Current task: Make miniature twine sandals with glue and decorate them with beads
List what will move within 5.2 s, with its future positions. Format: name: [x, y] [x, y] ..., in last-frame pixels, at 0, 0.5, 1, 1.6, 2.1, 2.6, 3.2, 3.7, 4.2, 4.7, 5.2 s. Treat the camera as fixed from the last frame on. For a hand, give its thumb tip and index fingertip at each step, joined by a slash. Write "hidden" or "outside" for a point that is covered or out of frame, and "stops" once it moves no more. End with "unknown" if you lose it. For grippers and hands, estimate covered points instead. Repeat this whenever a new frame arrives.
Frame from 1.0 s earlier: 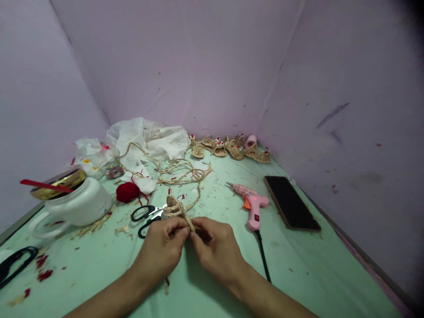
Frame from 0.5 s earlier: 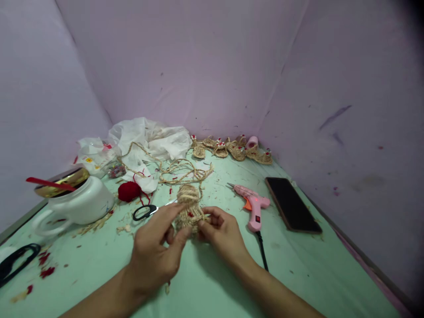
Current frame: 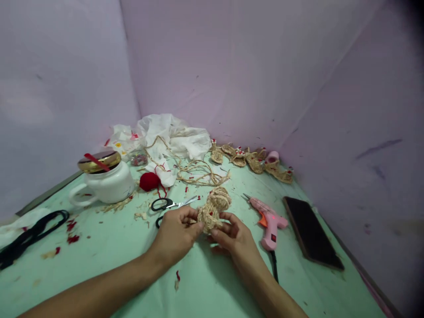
miniature woven twine sandal: [213, 210] [212, 221] [211, 221] [212, 219] [209, 220] [211, 207] [212, 212] [211, 215] [214, 214] [211, 215] [211, 221]
left hand: [205, 224]/[203, 223] [204, 237]/[204, 239] [202, 232]/[199, 247] [202, 231]/[197, 246] [200, 228]/[195, 243] [202, 214]/[199, 227] [203, 216]/[197, 212] [202, 219]/[200, 213] [204, 232]/[202, 227] [211, 229]/[211, 234] [207, 229]/[200, 242]
right hand: [212, 228]/[219, 218] [209, 233]/[209, 237] [209, 232]/[213, 242] [209, 227]/[211, 232] [213, 226]/[213, 224] [216, 222]/[219, 217] [217, 225]/[219, 221] [216, 228]/[216, 222] [220, 227]/[220, 221] [215, 230]/[213, 223] [214, 231]/[218, 236]

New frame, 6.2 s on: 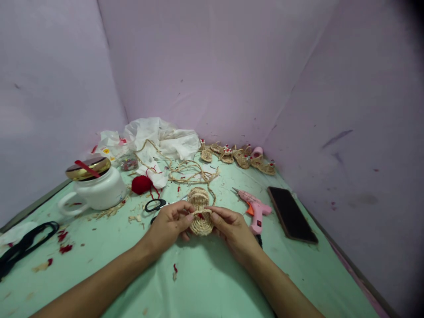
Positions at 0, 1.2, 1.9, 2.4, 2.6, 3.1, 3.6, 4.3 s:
miniature woven twine sandal: [200, 211] [200, 217] [203, 210] [205, 211] [204, 211] [201, 209] [204, 222] [208, 230]
left hand: [199, 215]/[195, 216] [200, 228]/[200, 230] [196, 217]/[197, 208] [200, 219]/[195, 216] [200, 217]/[195, 220] [195, 213]/[191, 216] [198, 218]/[200, 222] [200, 218]/[192, 219]
right hand: [210, 216]/[204, 210] [199, 228]/[200, 225] [213, 218]/[209, 212] [212, 220]/[212, 219] [212, 220]/[210, 219] [219, 215]/[211, 207] [213, 223]/[210, 215] [219, 218]/[218, 209]

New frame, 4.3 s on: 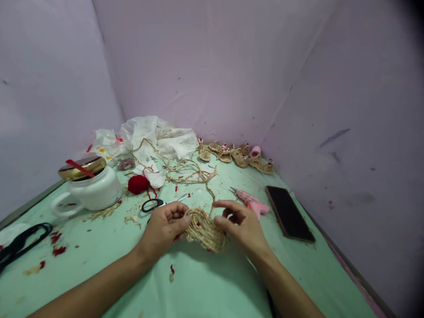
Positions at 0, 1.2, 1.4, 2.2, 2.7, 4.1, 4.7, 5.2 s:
miniature woven twine sandal: [205, 231] [194, 221] [186, 219] [182, 221] [184, 223] [185, 224] [179, 209] [185, 213]
pink hot glue gun: [254, 205] [254, 205] [255, 205] [258, 204] [241, 222] [233, 227] [252, 213] [241, 217]
left hand: [197, 218]/[189, 219] [188, 219]/[191, 218] [186, 215]/[186, 217] [183, 214]/[183, 214] [184, 216]/[185, 218] [184, 218]/[188, 220] [181, 204]/[177, 204] [186, 211]/[182, 210]
right hand: [216, 218]/[216, 209] [206, 214]/[203, 210] unknown

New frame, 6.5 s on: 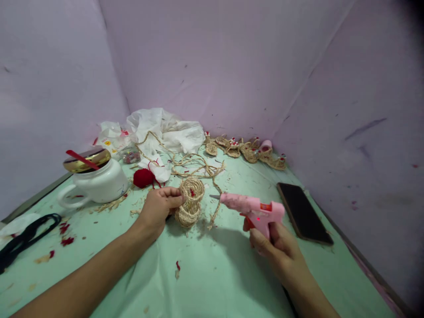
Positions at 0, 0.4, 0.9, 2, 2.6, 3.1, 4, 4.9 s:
miniature woven twine sandal: [189, 201] [186, 222] [196, 223] [188, 215] [190, 214] [193, 212] [191, 211] [190, 218]
pink hot glue gun: [258, 212] [276, 198] [240, 194] [251, 211] [244, 218] [243, 219] [241, 221] [233, 225]
left hand: [188, 201]/[183, 198] [190, 214]/[196, 215] [193, 209]/[203, 226] [192, 206]/[187, 208] [194, 208]/[189, 212] [190, 212]/[192, 214] [188, 212]/[191, 219] [190, 214]/[192, 219]
right hand: [252, 229]/[248, 227] [257, 216]/[258, 205] [218, 214]/[227, 215] [241, 227]/[235, 223] [234, 233]/[232, 233] [234, 233]/[234, 236] [232, 232]/[230, 231] [229, 239]/[227, 233]

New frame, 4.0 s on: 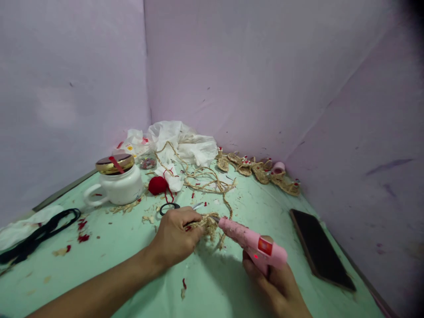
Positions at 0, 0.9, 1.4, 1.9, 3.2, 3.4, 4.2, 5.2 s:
miniature woven twine sandal: [204, 226] [202, 233] [201, 227] [195, 218] [197, 220] [195, 218] [225, 245] [234, 263]
pink hot glue gun: [258, 246] [250, 249] [257, 247] [257, 244] hidden hidden [263, 207] [263, 207]
left hand: [201, 227]/[203, 234] [203, 229]/[204, 234] [201, 224]/[201, 227] [200, 212]/[196, 214] [201, 215]/[197, 215] [200, 213]/[195, 215] [219, 247]/[220, 251] [227, 267]/[224, 278]

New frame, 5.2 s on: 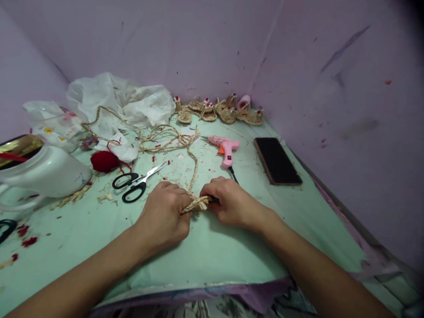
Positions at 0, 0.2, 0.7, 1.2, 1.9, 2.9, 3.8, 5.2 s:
miniature woven twine sandal: [197, 204] [198, 204] [197, 205] [195, 203] [184, 212] [192, 205] [181, 205] [152, 182]
left hand: [189, 209]/[187, 219] [189, 210]/[188, 220] [189, 210]/[185, 221] [190, 216]/[187, 216] [186, 210]/[187, 203] [186, 209]/[179, 221] [170, 217]/[177, 213] [146, 179]/[146, 188]
right hand: [213, 204]/[204, 206] [212, 204]/[202, 205] [213, 203]/[199, 194] [215, 204]/[201, 198] [208, 193]/[196, 197] [204, 211]/[194, 200] [203, 205]/[192, 182] [227, 161]/[228, 163]

